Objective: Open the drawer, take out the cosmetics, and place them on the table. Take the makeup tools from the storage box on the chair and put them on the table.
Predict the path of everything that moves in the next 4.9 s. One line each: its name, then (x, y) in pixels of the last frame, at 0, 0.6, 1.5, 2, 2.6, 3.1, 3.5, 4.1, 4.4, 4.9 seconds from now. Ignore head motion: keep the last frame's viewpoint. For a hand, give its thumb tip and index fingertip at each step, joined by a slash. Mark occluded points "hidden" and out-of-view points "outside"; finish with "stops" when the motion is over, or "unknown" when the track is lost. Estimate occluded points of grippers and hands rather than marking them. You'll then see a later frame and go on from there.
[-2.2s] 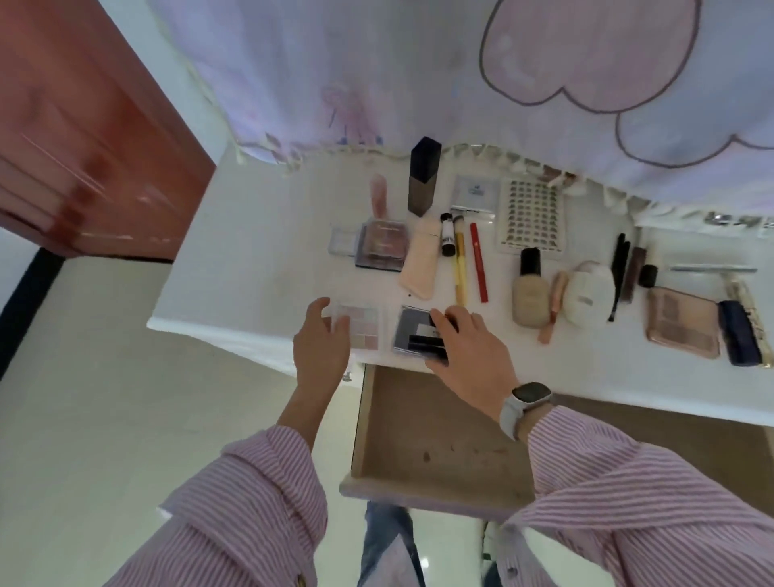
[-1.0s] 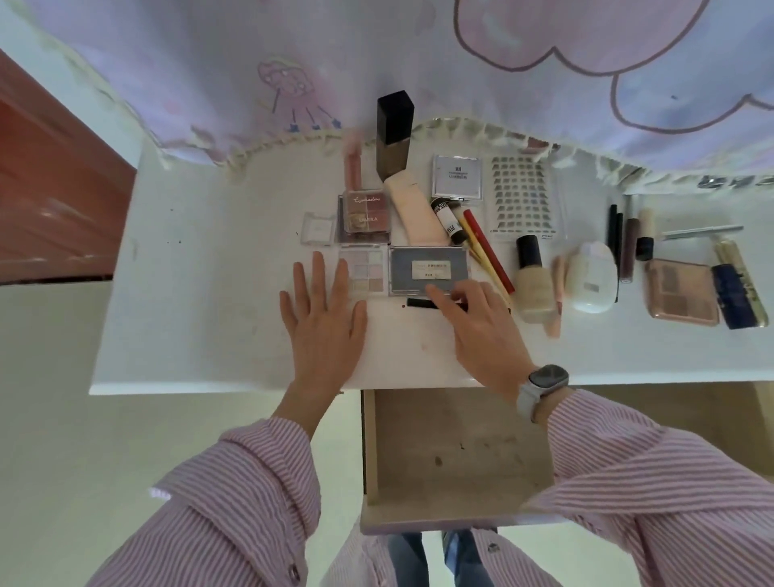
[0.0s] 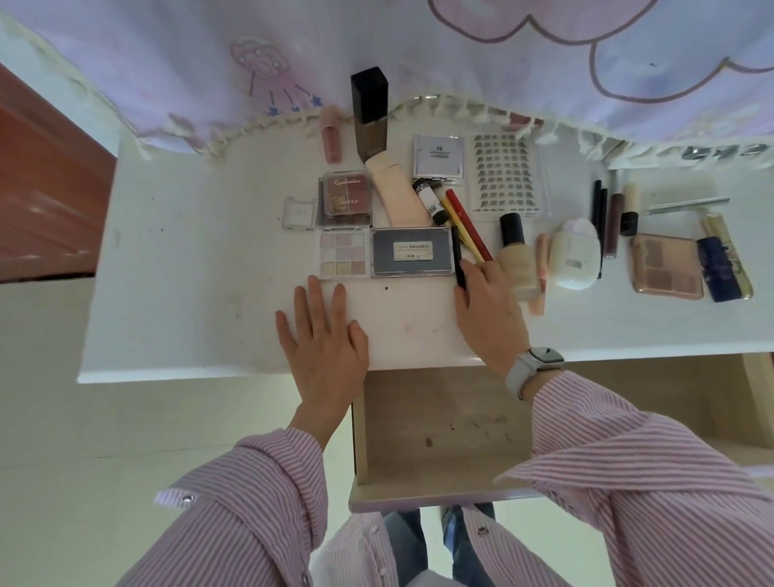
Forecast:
black eyeliner pen: (458, 260) (462, 278) (462, 278) (462, 278) (462, 278) (462, 278) (462, 278) hidden hidden hidden
wooden drawer with lilac front: (568, 430) (568, 430) (591, 421) (593, 402) (587, 379) (599, 395) outside hidden hidden hidden
left hand: (349, 323)/(334, 293) (441, 420)/(428, 390) (493, 450)/(500, 391) (489, 419)/(500, 342) (476, 368)/(485, 335) (488, 390)/(492, 330) outside unknown
right hand: (461, 283)/(461, 264) (536, 410)/(520, 382) (637, 441)/(640, 376) (629, 412)/(638, 338) (615, 373)/(634, 333) (634, 394)/(634, 340) outside unknown

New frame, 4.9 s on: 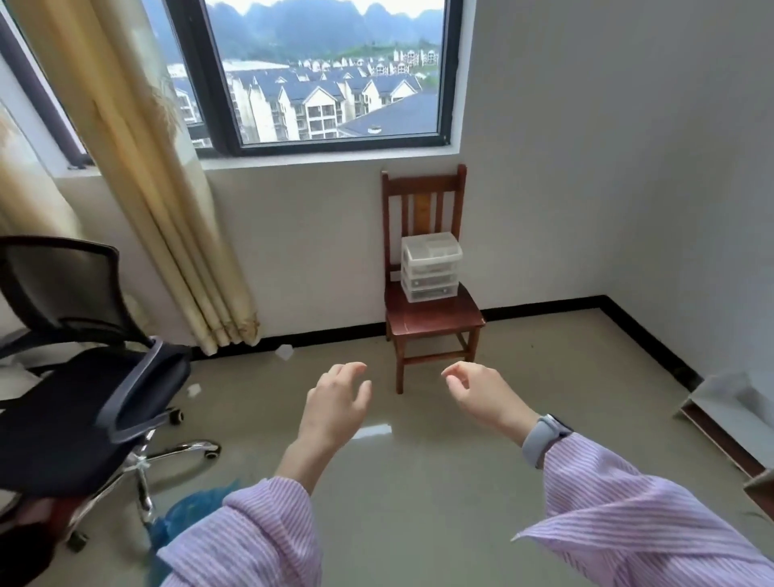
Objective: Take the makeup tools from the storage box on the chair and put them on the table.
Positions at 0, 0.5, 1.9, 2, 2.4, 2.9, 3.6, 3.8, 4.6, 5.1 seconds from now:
clear plastic drawer: hidden hidden (432, 225) (433, 230) (437, 227) (444, 221) (444, 221) (444, 221) (438, 255) (433, 268)
round powder jar with iridescent lid: hidden hidden (425, 263) (425, 263) (425, 263) (428, 283) (425, 255) (421, 257) (405, 267) (400, 281)
pink rounded-square compact: hidden hidden (439, 261) (439, 261) (439, 261) (440, 276) (437, 250) (431, 252) (411, 262) (409, 275)
left hand: (365, 380)/(362, 364) (370, 250)/(370, 247) (415, 268)/(414, 264) (416, 268)/(414, 265) (415, 270)/(416, 263) (433, 292)/(430, 280) (423, 252)/(431, 253) (417, 249)/(429, 256) (414, 270)/(406, 260) (410, 277)/(401, 276)
right hand: (450, 376)/(440, 376) (419, 254)/(414, 258) (450, 270)/(441, 278) (447, 279)/(444, 287) (444, 282)/(442, 288) (445, 285)/(440, 274) (439, 255)/(440, 254) (433, 257)/(433, 256) (443, 272)/(441, 280) (440, 278)/(437, 280)

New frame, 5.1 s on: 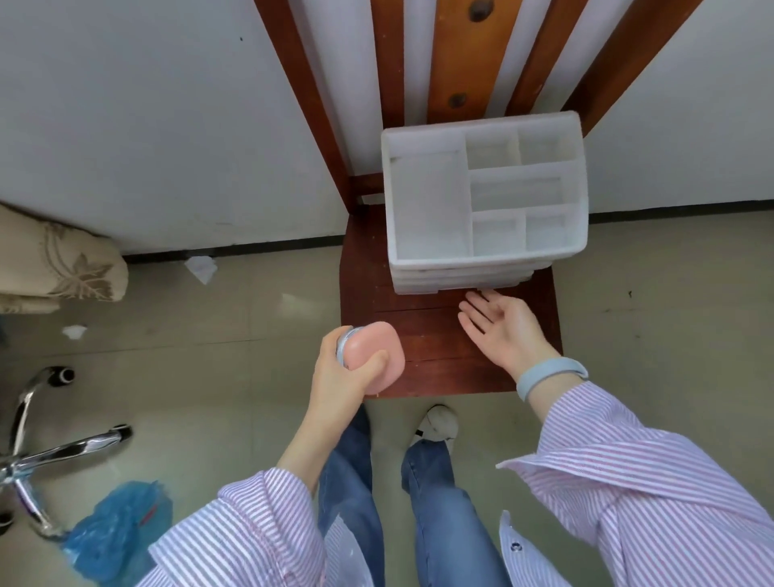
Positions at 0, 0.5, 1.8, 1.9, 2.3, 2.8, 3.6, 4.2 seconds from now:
clear plastic drawer: (466, 288) (460, 286) (472, 316) stops
round powder jar with iridescent lid: (351, 347) (378, 338) (373, 331) stops
pink rounded-square compact: (375, 356) (390, 346) (395, 376) stops
yellow makeup brush: hidden hidden (450, 286) (450, 286) (450, 286) (463, 306) (455, 337) (475, 324)
black makeup pencil with clear cap: hidden hidden (469, 300) (469, 300) (469, 300) (466, 332) (460, 342) (461, 312)
white and silver lipstick: hidden hidden hidden hidden hidden (443, 278) (448, 324) (452, 319)
left hand: (381, 352)/(357, 322) (372, 368)/(380, 325) (381, 365)/(374, 340) (416, 364)/(410, 335) (416, 358)/(430, 348) (414, 356)/(428, 348) (400, 356)/(418, 348) (401, 353)/(417, 347)
right hand: (484, 309)/(475, 290) (470, 281)/(462, 272) (475, 351)/(469, 355) (497, 356)/(489, 366) (467, 318)/(468, 282) (464, 317)/(462, 279) (464, 335)/(451, 307) (454, 319)/(459, 303)

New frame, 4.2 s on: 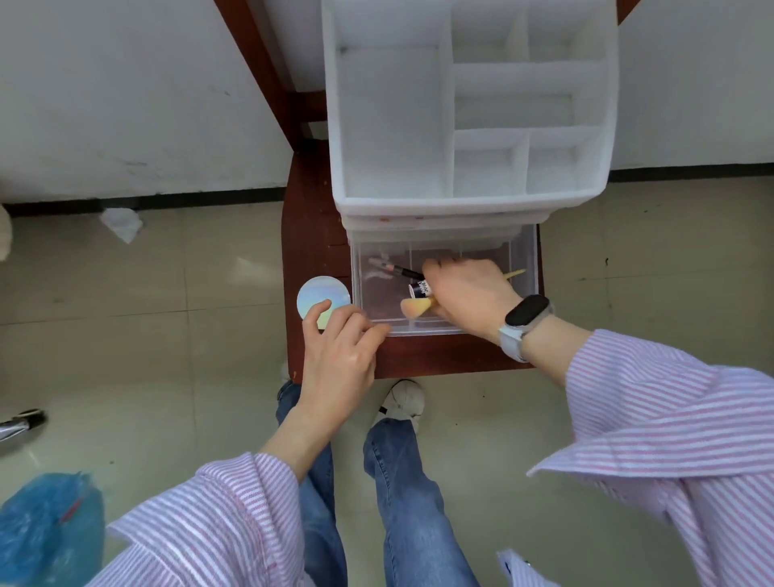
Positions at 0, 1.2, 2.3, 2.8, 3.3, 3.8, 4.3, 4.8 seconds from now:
clear plastic drawer: (445, 282) (430, 248) (430, 248) (430, 248) hidden hidden hidden hidden
round powder jar with iridescent lid: (324, 301) (326, 301) (329, 332) (708, 571) hidden hidden hidden hidden
pink rounded-square compact: (350, 358) (350, 358) (361, 329) outside hidden hidden hidden hidden
yellow makeup brush: (453, 297) (417, 355) (346, 391) outside hidden hidden hidden hidden
black makeup pencil with clear cap: (433, 280) (421, 360) (360, 372) outside hidden hidden hidden hidden
left hand: (355, 332)/(376, 324) (332, 330)/(323, 279) (338, 362)/(333, 305) outside unknown
right hand: (423, 289)/(431, 268) (413, 364)/(412, 357) (361, 343)/(363, 351) outside unknown

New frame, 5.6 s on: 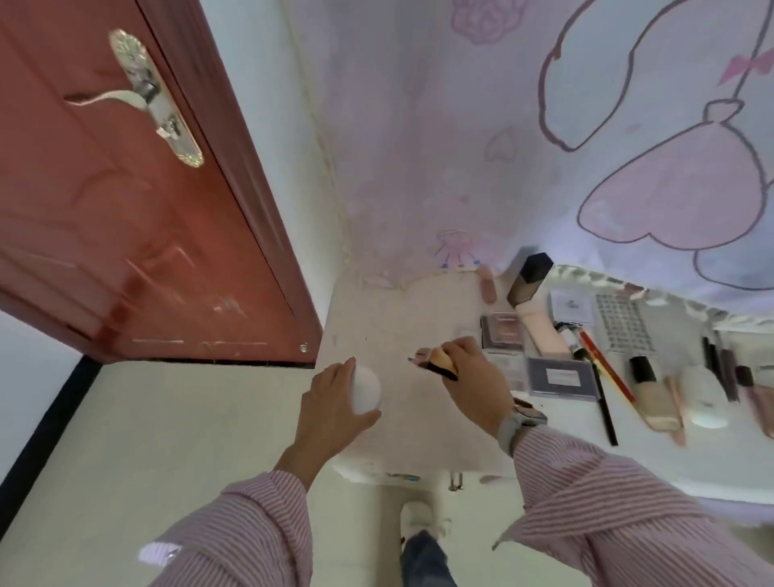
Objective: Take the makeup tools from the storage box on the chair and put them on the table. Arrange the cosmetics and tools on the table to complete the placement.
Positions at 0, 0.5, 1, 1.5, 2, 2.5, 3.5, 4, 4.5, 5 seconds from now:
round powder jar with iridescent lid: (360, 389) (381, 305) (385, 283) stops
pink rounded-square compact: (433, 361) (428, 288) stops
yellow makeup brush: (466, 376) (459, 312) (454, 299) (450, 283) (443, 316) stops
black makeup pencil with clear cap: (457, 378) (459, 320) (458, 294) (464, 305) (470, 316) stops
white and silver lipstick: hidden hidden (452, 269) (457, 272) (458, 276) (454, 277) (385, 328) (370, 331) (376, 329) (334, 307)
shiny silver lipstick cap: hidden hidden hidden hidden hidden hidden hidden (392, 332) (395, 328) (438, 322)
left hand: (381, 407)/(350, 355) (394, 320)/(373, 283) (399, 296)/(381, 278) (397, 299)/(382, 265) (376, 322)/(353, 312) (377, 320)/(358, 311) (380, 329)/(380, 346) (384, 343)/(389, 334) (385, 341)/(390, 327) (345, 312)/(347, 310)
right hand: (440, 368)/(438, 357) (441, 317)/(432, 306) (457, 291)/(464, 281) (438, 312)/(458, 285) (472, 291)/(474, 283) (460, 282)/(465, 279) (405, 313)/(398, 328) (402, 329)/(401, 324) (399, 319)/(398, 326) (439, 330)/(435, 326)

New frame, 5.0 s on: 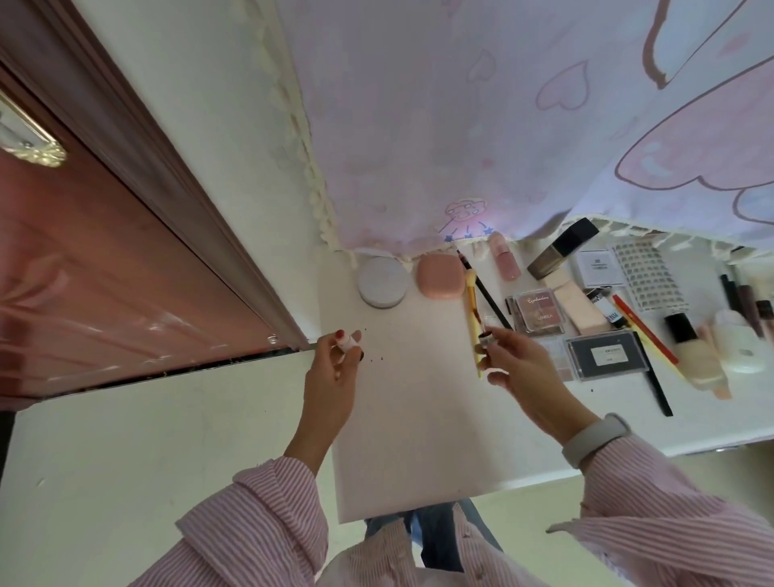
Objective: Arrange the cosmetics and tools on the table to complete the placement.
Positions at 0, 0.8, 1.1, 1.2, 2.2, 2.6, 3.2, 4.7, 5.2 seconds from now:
pink rounded-square compact: (440, 275) (440, 275) (440, 275) (436, 276) (437, 399) (416, 396) (418, 383) (396, 364) (394, 361)
white and silver lipstick: (346, 344) (361, 321) stops
shiny silver lipstick cap: (487, 340) (388, 320) stops
left hand: (357, 342)/(357, 336) (366, 330)/(357, 319) (362, 344)/(351, 323) (362, 344)/(351, 323) (418, 378)/(436, 378) (385, 356)/(422, 364) (399, 343)/(431, 369) (390, 377)/(384, 355) (382, 377)/(367, 350)
right hand: (485, 345)/(475, 337) (390, 328)/(392, 308) (435, 305)/(444, 271) (436, 300)/(433, 255) (425, 433)/(438, 363) (428, 422)/(424, 376) (434, 398)/(420, 380) (427, 337)/(428, 359) (428, 334)/(427, 347)

